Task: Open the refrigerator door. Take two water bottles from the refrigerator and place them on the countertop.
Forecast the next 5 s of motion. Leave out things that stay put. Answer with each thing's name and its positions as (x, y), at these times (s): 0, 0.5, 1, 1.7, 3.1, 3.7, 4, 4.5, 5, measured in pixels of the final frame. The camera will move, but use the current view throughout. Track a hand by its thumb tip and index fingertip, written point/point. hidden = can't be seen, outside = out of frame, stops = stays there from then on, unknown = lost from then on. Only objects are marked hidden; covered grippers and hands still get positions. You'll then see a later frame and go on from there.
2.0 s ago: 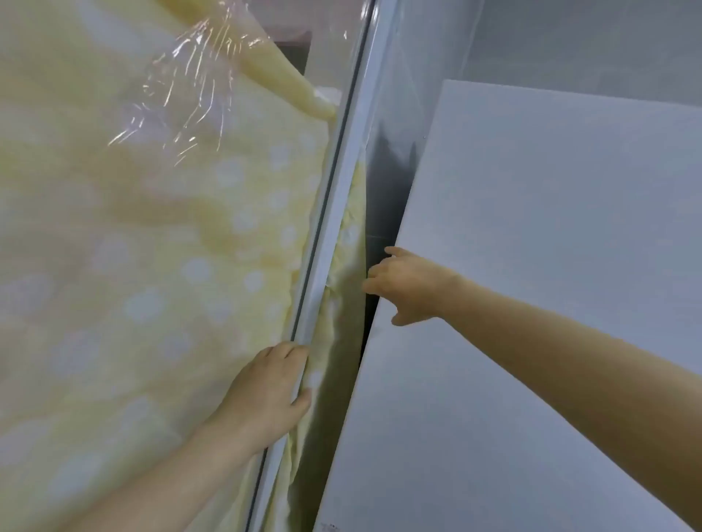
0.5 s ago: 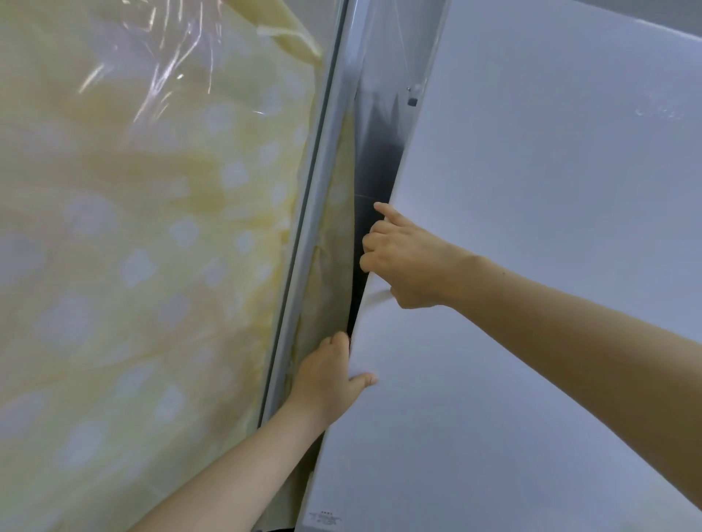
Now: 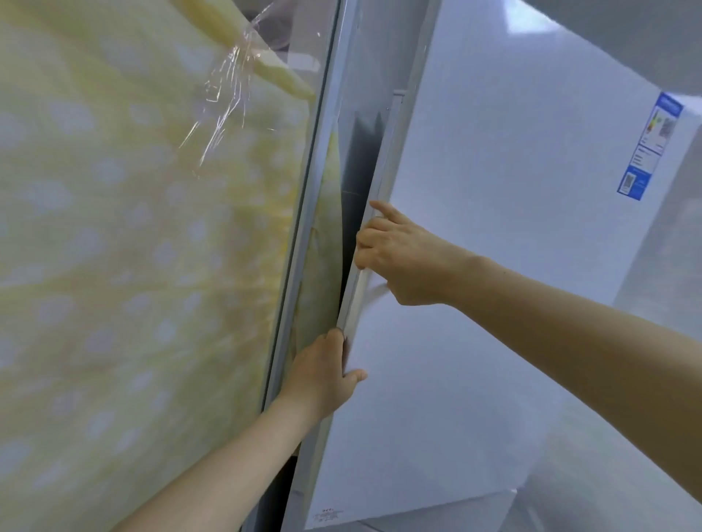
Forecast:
white refrigerator door: (488, 274) (573, 320) (669, 395) outside outside stops
left hand: (367, 364)/(342, 358) (444, 461)/(412, 460) outside outside (549, 453)/(546, 409) (402, 343)/(406, 323) (411, 328)/(413, 310) (429, 314)/(423, 291) (433, 312)/(423, 289)
right hand: (389, 262)/(365, 266) (506, 314)/(463, 325) (672, 460)/(628, 413) outside (668, 500)/(667, 450) (454, 365)/(464, 347) (451, 339)/(462, 326) (470, 322)/(479, 314) (474, 321)/(492, 313)

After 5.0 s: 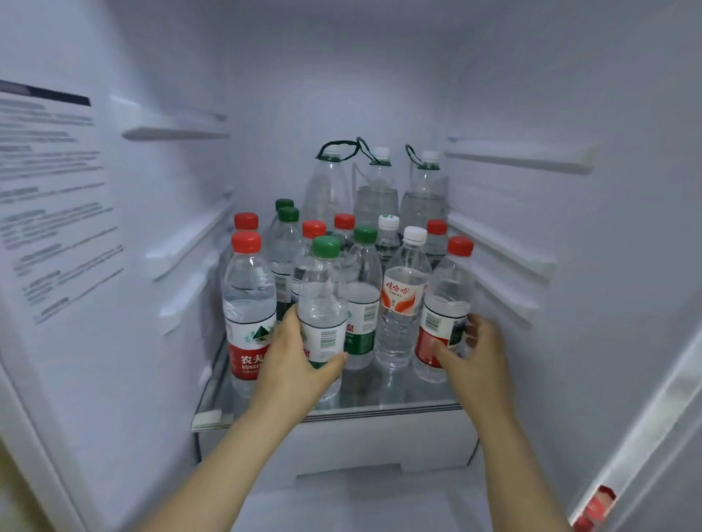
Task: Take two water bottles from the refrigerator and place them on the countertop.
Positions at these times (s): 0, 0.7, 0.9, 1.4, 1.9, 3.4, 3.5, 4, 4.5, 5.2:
green-capped water bottle: (322, 320) (326, 324) (332, 338) (327, 386) outside hidden hidden hidden hidden hidden
red-capped water bottle: (444, 312) (440, 322) (434, 332) (476, 384) outside hidden hidden hidden hidden hidden
left hand: (349, 356)/(315, 305) (350, 361)/(319, 329) (359, 381)/(326, 340) (360, 440)/(310, 387) outside/(312, 510) unknown
right hand: (430, 341)/(456, 313) (412, 355)/(436, 329) (407, 369)/(430, 342) (433, 431)/(467, 385) outside unknown

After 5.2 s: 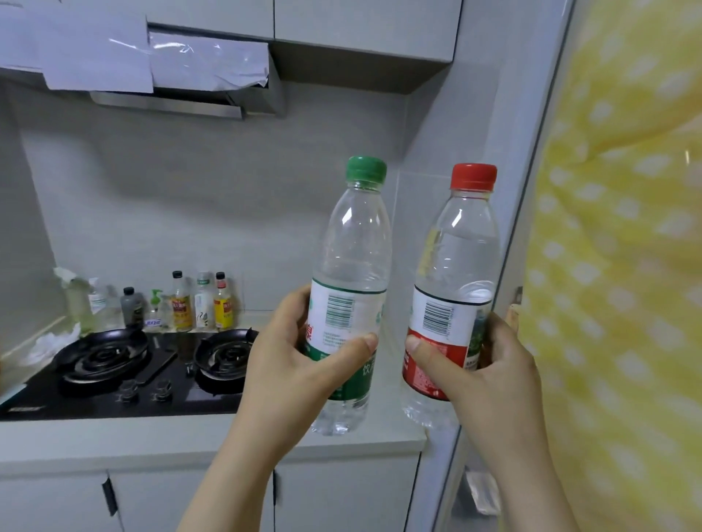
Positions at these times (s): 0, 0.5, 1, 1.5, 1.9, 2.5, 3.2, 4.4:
green-capped water bottle: (349, 298) (331, 242) (336, 219) (326, 202) (328, 205) (339, 220) (339, 264) (341, 298)
red-capped water bottle: (451, 298) (395, 242) (383, 220) (364, 205) (359, 205) (365, 220) (366, 267) (372, 303)
left hand: (370, 347)/(351, 299) (345, 273)/(331, 246) (347, 243)/(336, 223) (335, 221)/(329, 206) (337, 222)/(329, 207) (344, 236)/(339, 224) (344, 276)/(338, 269) (348, 310)/(341, 301)
right hand: (410, 349)/(438, 318) (372, 276)/(389, 257) (367, 246)/(379, 231) (350, 224)/(360, 214) (347, 223)/(357, 213) (355, 237)/(363, 228) (359, 283)/(365, 276) (361, 314)/(372, 310)

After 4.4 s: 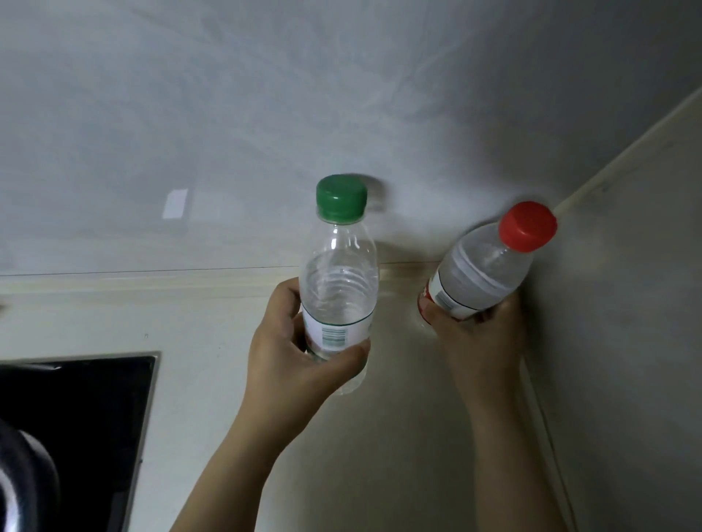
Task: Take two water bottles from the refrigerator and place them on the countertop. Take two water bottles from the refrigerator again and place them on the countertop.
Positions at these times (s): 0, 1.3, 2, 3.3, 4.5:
green-capped water bottle: (339, 291) (408, 280) outside hidden hidden
left hand: (370, 354)/(338, 289) (425, 315)/(406, 272) outside unknown
right hand: (422, 300)/(464, 275) (464, 362)/(498, 327) unknown

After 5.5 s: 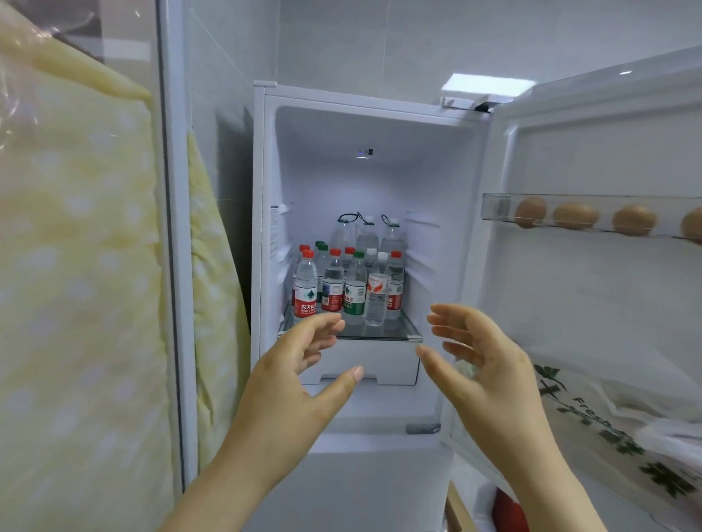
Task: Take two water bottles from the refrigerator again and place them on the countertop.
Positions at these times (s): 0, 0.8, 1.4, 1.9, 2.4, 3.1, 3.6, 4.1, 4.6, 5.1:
red-capped water bottle: (305, 287) (305, 287) (305, 287) (305, 287) (306, 289) (308, 297) (316, 301) (338, 299) (388, 291) (503, 315)
green-capped water bottle: (355, 290) (355, 290) (355, 290) (355, 290) (355, 290) (356, 295) (359, 300) (391, 295) (451, 295) (603, 328)
left hand: (361, 372)/(347, 317) (352, 306)/(343, 279) (330, 282)/(314, 258) (328, 276)/(305, 254) (320, 283)/(302, 263) (321, 300)/(308, 291) (329, 307)/(319, 295) (347, 306)/(339, 292) (393, 301)/(393, 289) (508, 327)/(512, 312)
right hand: (419, 349)/(428, 309) (379, 298)/(384, 278) (353, 280)/(358, 266) (349, 274)/(359, 261) (344, 267)/(363, 249) (344, 295)/(356, 282) (346, 302)/(355, 289) (368, 294)/(381, 283) (416, 292)/(433, 280) (537, 318)/(591, 302)

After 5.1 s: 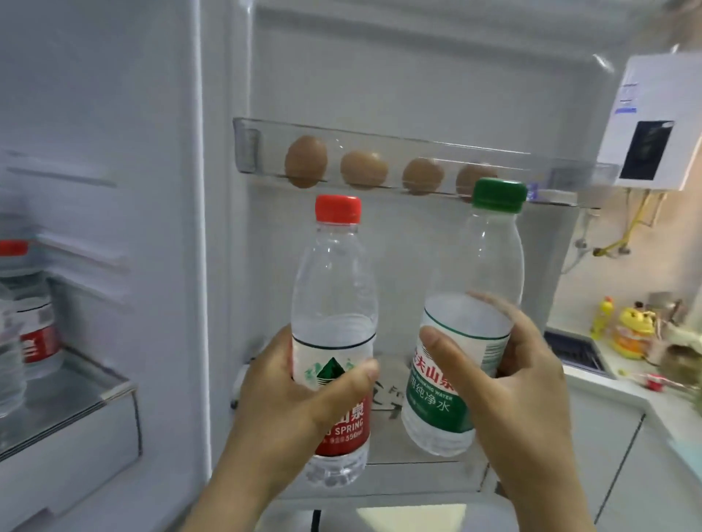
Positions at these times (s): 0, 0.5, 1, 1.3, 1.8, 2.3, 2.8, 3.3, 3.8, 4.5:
red-capped water bottle: (335, 342) (516, 350) outside outside hidden hidden hidden hidden hidden hidden
green-capped water bottle: (466, 321) (696, 376) outside hidden hidden hidden hidden hidden hidden hidden
left hand: (379, 375)/(353, 335) (565, 398)/(536, 360) outside unknown
right hand: (433, 350)/(458, 294) (648, 381)/(693, 338) outside unknown

